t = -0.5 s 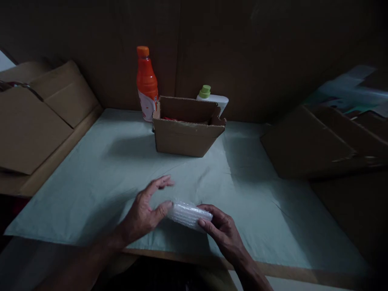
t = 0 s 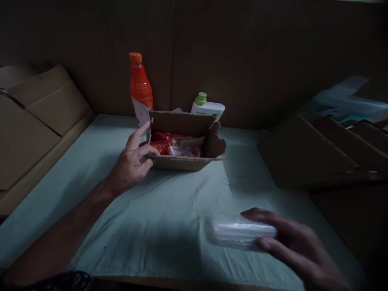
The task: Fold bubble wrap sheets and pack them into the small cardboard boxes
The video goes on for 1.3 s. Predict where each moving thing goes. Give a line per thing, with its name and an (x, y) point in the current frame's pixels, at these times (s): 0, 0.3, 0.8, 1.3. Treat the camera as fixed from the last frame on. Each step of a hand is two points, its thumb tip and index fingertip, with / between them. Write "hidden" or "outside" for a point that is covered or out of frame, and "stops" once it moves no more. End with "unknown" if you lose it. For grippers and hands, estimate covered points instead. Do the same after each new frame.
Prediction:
small cardboard box with red packets: (184, 145) (172, 183) (173, 186) (174, 176)
left hand: (151, 155)/(157, 155) (123, 208)/(136, 208) (129, 212)/(137, 209) (129, 209)/(115, 180)

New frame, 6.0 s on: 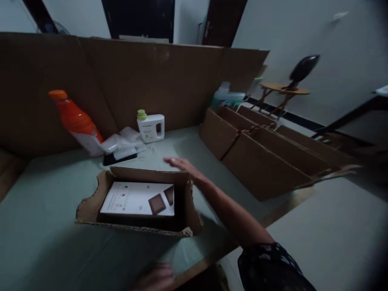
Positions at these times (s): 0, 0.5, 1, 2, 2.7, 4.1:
small cardboard box with white carton: (138, 204) (134, 202) (118, 201) (137, 169) (137, 170) (127, 159)
bubble wrap sheet: hidden hidden hidden hidden (172, 125) (152, 231)
left hand: (136, 250)/(136, 232) (119, 228)/(111, 210) (110, 245)/(101, 228) (115, 201)/(110, 188) (111, 205)/(102, 193) (133, 228)/(133, 211)
right hand: (176, 157)/(170, 158) (185, 203)/(173, 190) (136, 193)/(146, 179) unknown

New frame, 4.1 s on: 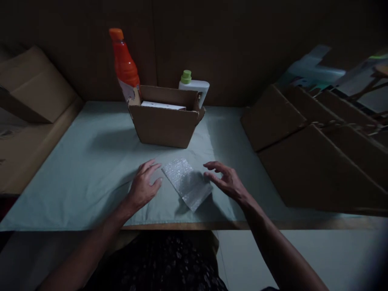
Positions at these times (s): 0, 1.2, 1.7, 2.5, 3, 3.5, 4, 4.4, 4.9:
bubble wrap sheet: (187, 183) (187, 183) (187, 183) (167, 193) (168, 183) (168, 180) (165, 181) (162, 182) (157, 196)
left hand: (159, 177)/(160, 165) (148, 142)/(140, 127) (147, 180)/(148, 164) (150, 207)/(150, 195) (158, 208)/(158, 191) (156, 196)/(160, 185) (157, 190)/(162, 184) (156, 199)/(158, 189) (157, 205)/(165, 199)
right hand: (207, 172)/(204, 167) (190, 143)/(192, 137) (194, 199)/(186, 175) (188, 222)/(184, 211) (176, 205)/(169, 203) (174, 205)/(170, 199) (171, 203)/(168, 189) (171, 191)/(167, 186) (163, 203)/(157, 203)

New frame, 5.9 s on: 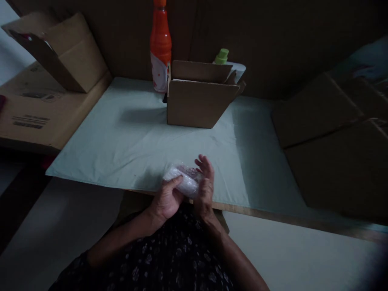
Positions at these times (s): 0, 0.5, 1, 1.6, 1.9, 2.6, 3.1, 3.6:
small cardboard box with white carton: (200, 95) (200, 95) (203, 93) (195, 111) (192, 111) (193, 120) stops
bubble wrap sheet: (183, 181) (177, 170) (240, 142) (227, 104) (224, 106) (216, 109) stops
left hand: (182, 174)/(183, 167) (180, 164)/(183, 161) (186, 93)/(191, 78) (171, 124)/(179, 125) (173, 121)/(179, 122) unknown
right hand: (205, 179)/(204, 158) (191, 179)/(195, 160) (248, 145)/(246, 142) (239, 97)/(237, 100) (218, 110)/(214, 111) (296, 141)/(292, 136) (381, 223)/(368, 217) (254, 180)/(248, 172)

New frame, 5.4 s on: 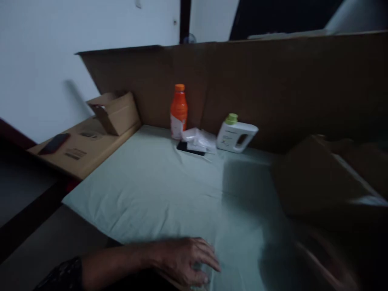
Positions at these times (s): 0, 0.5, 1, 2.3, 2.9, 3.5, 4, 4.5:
small cardboard box with snack bags: (115, 112) (112, 108) (133, 139) (170, 181) (168, 175) (165, 172) (165, 172) (172, 173)
bubble wrap sheet: (206, 141) (206, 141) (206, 141) (205, 142) (203, 142) (205, 138) (240, 184) (230, 186)
left hand: (203, 276)/(217, 268) (113, 105)/(109, 105) (118, 141)/(117, 139) (154, 198)/(151, 193) (153, 195)/(147, 189) (152, 196)/(147, 190) stops

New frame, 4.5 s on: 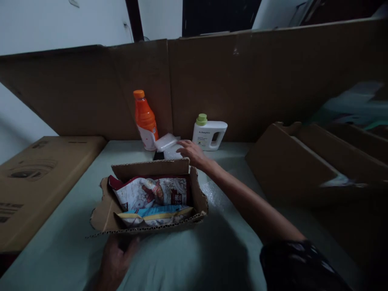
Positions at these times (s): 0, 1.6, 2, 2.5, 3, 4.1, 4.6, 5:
small cardboard box with snack bags: (152, 199) (167, 176) stops
bubble wrap sheet: (174, 152) (232, 174) outside (162, 290) outside (169, 273) (168, 273) (167, 261)
left hand: (136, 235)/(131, 227) (144, 226)/(135, 206) (163, 284)/(158, 235) (151, 270)/(141, 233) outside/(144, 274) outside outside outside/(163, 282)
right hand: (182, 154)/(176, 155) (239, 171)/(234, 172) (307, 243)/(297, 244) (189, 233)/(181, 215) (167, 247)/(163, 240) outside/(182, 254) outside/(187, 252) outside

